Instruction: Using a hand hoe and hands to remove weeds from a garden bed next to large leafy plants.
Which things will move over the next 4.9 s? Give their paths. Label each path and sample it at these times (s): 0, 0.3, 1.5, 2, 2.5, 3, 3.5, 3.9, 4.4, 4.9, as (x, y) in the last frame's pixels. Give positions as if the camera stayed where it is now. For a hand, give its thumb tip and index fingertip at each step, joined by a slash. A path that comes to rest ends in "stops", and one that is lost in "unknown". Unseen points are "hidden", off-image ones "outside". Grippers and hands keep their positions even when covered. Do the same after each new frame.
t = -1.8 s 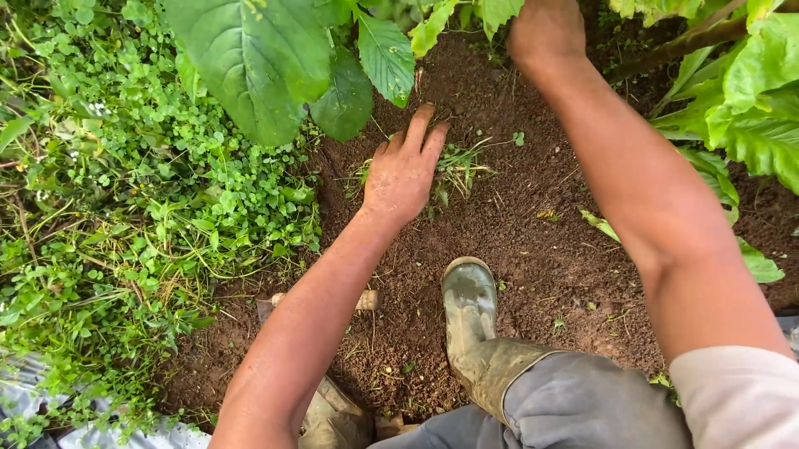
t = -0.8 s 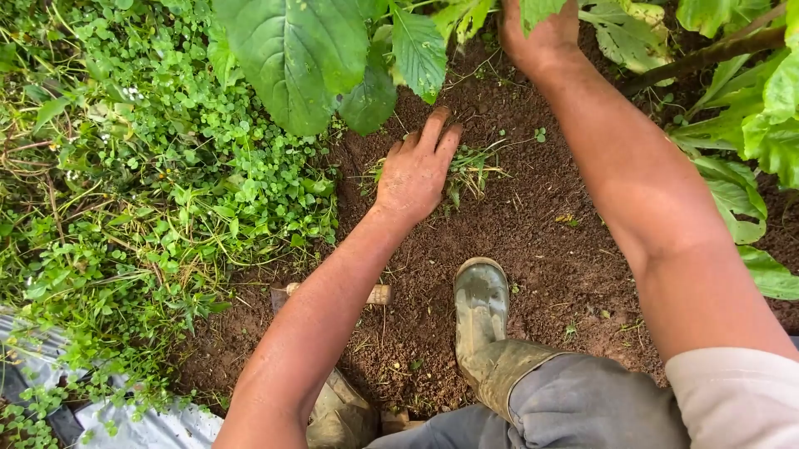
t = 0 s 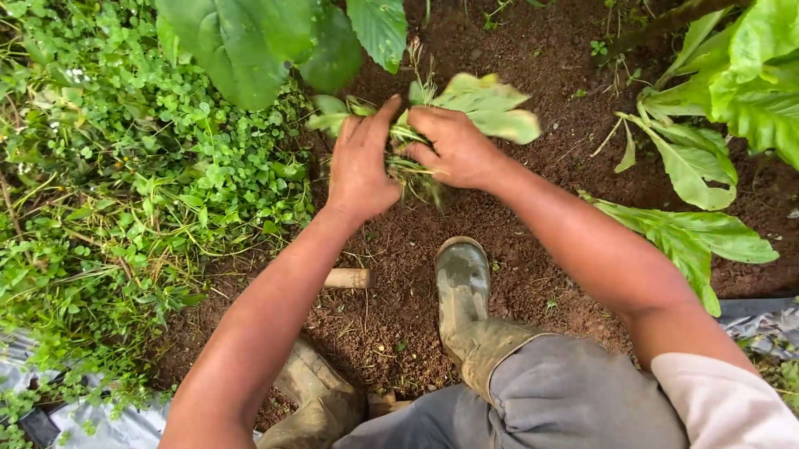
hand hoe with wooden handle: (337, 278) (337, 278) (337, 278) (337, 278) (244, 307) (271, 315) (249, 316) (118, 256) outside (119, 271)
bunch of leafy green weeds: (412, 131) (416, 137) (228, 149) (161, 158) (2, 210) outside (3, 260) (8, 259) (17, 300) (38, 299)
left hand: (379, 173)/(394, 98) (427, 171)/(415, 95) (249, 174)/(278, 123) (196, 143)/(184, 100) (33, 194)/outside (13, 231)/outside (40, 273)/(35, 244) (41, 262)/(33, 242) (41, 276)/(41, 271) (68, 300)/(54, 280)
right hand: (418, 144)/(406, 130) (417, 122)/(410, 105) (264, 29)/outside (267, 70)/(179, 26) (298, 311)/(317, 287) (332, 322)/(334, 307) (320, 310)/(317, 299) (219, 270)/(237, 252) (176, 264)/(176, 250) (224, 249)/(236, 239)

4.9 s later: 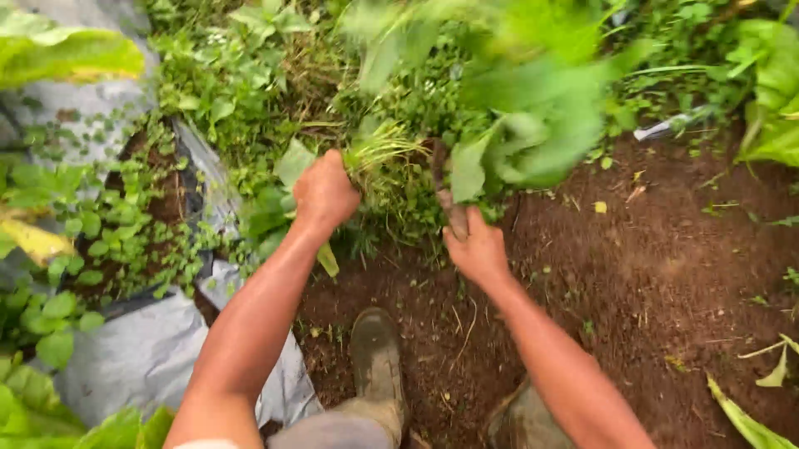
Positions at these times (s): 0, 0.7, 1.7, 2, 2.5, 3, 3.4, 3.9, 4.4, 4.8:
hand hoe with wooden handle: (444, 196) (692, 173) (597, 167) (741, 198) (623, 158) (687, 174) (703, 171) (666, 174) (641, 216) (656, 216)
bunch of leafy green weeds: (322, 181) (431, 150) (413, 135) (464, 132) (500, 114) (498, 127) (480, 144) (448, 209) (453, 217) (393, 206)
left hand: (335, 193)/(336, 176) (477, 162)/(490, 158) (447, 147)/(453, 139) (499, 147)/(520, 138) (521, 129)/(614, 109) (524, 143)/(560, 109) (504, 164)/(525, 134) (452, 241)/(467, 241) (469, 257)/(491, 255) (403, 262)/(417, 250)
right hand: (446, 226)/(457, 225) (597, 185)/(638, 188) (547, 209)/(567, 202) (632, 188)/(657, 192) (577, 188)/(592, 178) (604, 183)/(619, 184) (612, 177)/(630, 187) (602, 191)/(616, 199) (605, 224)/(606, 236) (597, 230)/(616, 231)

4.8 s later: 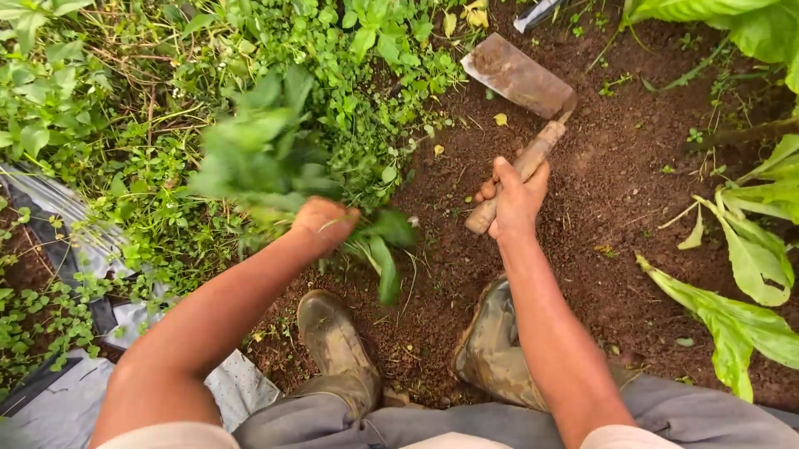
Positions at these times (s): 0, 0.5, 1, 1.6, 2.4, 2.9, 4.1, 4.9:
hand hoe with wooden handle: (552, 130) (424, 173) (443, 173) (493, 268) (483, 240) (444, 244) (551, 206) outside
bunch of leafy green weeds: (300, 187) (327, 253) (337, 255) (366, 239) (311, 274) (307, 268) (389, 157) (685, 335)
left hand: (329, 242)/(342, 225) (347, 275)/(372, 265) (369, 283)/(400, 260) (398, 260)/(442, 234) (347, 289)/(361, 263) (347, 285)/(371, 249) (432, 172)/(443, 159) (709, 404)/(764, 411)
right hand: (497, 161)/(519, 155) (417, 224)/(427, 200) (433, 225)/(443, 201) (480, 310)/(492, 292) (442, 270)/(460, 260) (418, 284)/(432, 269) (517, 254)/(538, 226) outside

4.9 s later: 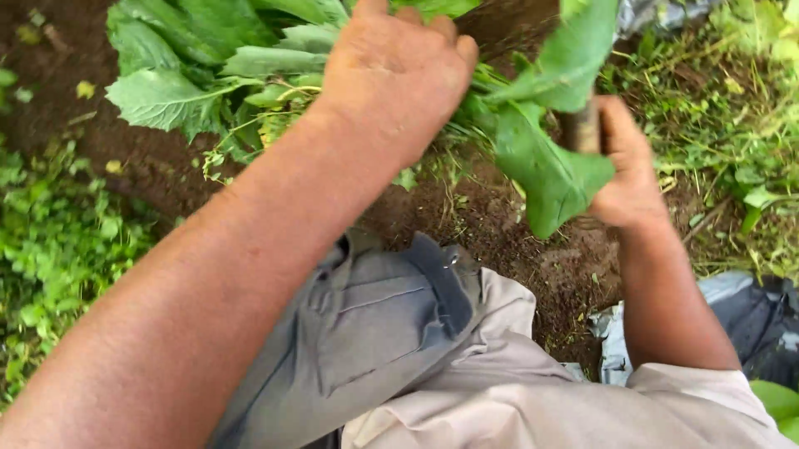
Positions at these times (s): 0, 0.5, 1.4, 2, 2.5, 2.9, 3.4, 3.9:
hand hoe with wooden handle: (577, 115) outside (637, 109) (551, 62) (135, 97) outside outside outside
bunch of leafy green weeds: (356, 81) (680, 97) (587, 47) stops
left hand: (406, 123)/(448, 69) (767, 73)/outside (433, 111)/(476, 88) (199, 189)/(212, 170) (102, 274)/(112, 276) (58, 195)/(51, 174) outside unknown
right hand: (547, 158)/(570, 125) outside (594, 156)/(615, 136) (513, 126)/(544, 104) (189, 140)/(162, 102) (106, 90)/(109, 45) (160, 49)/(169, 11) (147, 30)/outside

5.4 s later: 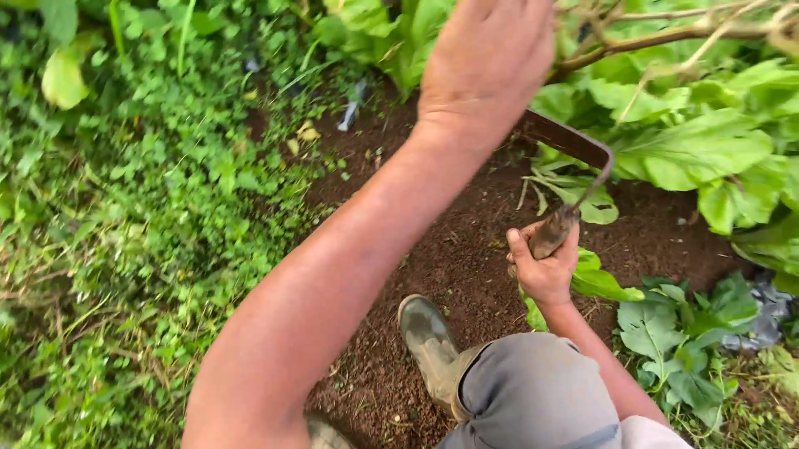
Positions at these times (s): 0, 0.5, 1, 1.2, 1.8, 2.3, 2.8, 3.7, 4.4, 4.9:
hand hoe with wooden handle: (569, 212) (656, 135) (622, 131) (601, 120) (579, 133) (522, 163) (525, 154) (490, 159) (443, 156) (450, 85)
dry forked twig: (568, 25) (465, 67) (456, 117) (466, 46) (450, 86) (385, 161) (373, 202) (342, 202) (305, 105) (338, 93)
left hand: (519, 30)/(526, 16) (497, 80)/(484, 75) (480, 99)/(485, 108) (481, 16)/outside (468, 85)/(492, 33) (408, 146)/(419, 149) (392, 184)/(398, 186) (358, 206)/(367, 208) (334, 132)/(342, 109) (369, 98)/(365, 91)
right hand: (513, 230)/(540, 230) (555, 165)/(580, 169) (553, 152)/(585, 148) (549, 148)/(583, 152) (509, 148)/(565, 136) (481, 202)/(501, 193) (488, 189)/(502, 187) (464, 196)/(471, 192) (442, 185)/(442, 177) (426, 122)/(444, 117)

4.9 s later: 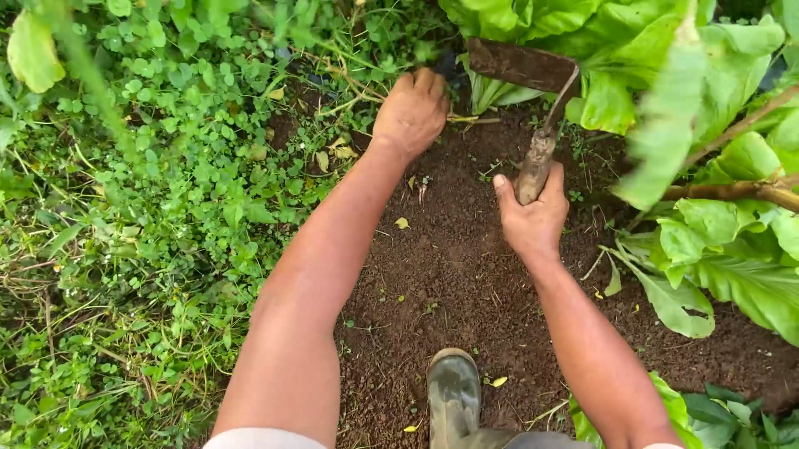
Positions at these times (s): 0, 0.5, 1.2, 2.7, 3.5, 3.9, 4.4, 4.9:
hand hoe with wooden handle: (544, 137) (549, 143) (520, 162) (548, 226) (505, 212) (540, 104) (503, 21) outside
dry forked twig: (390, 106) (362, 190) (392, 142) (410, 176) (348, 159) (381, 143) (360, 91) (365, 56)
left hand: (429, 120)/(426, 108) (385, 196)/(385, 200) (428, 141)/(429, 140) (439, 168)/(450, 148) (373, 156)/(377, 148) (395, 136)/(421, 88) (400, 87)/(429, 46) (408, 56)/(410, 47)
right hand: (499, 180)/(525, 178) (503, 185)/(525, 174) (484, 203)/(503, 189) (502, 242)/(523, 233) (473, 237)/(497, 234) (493, 145)/(519, 141) (454, 82)/(481, 72) (457, 40)/(464, 43)

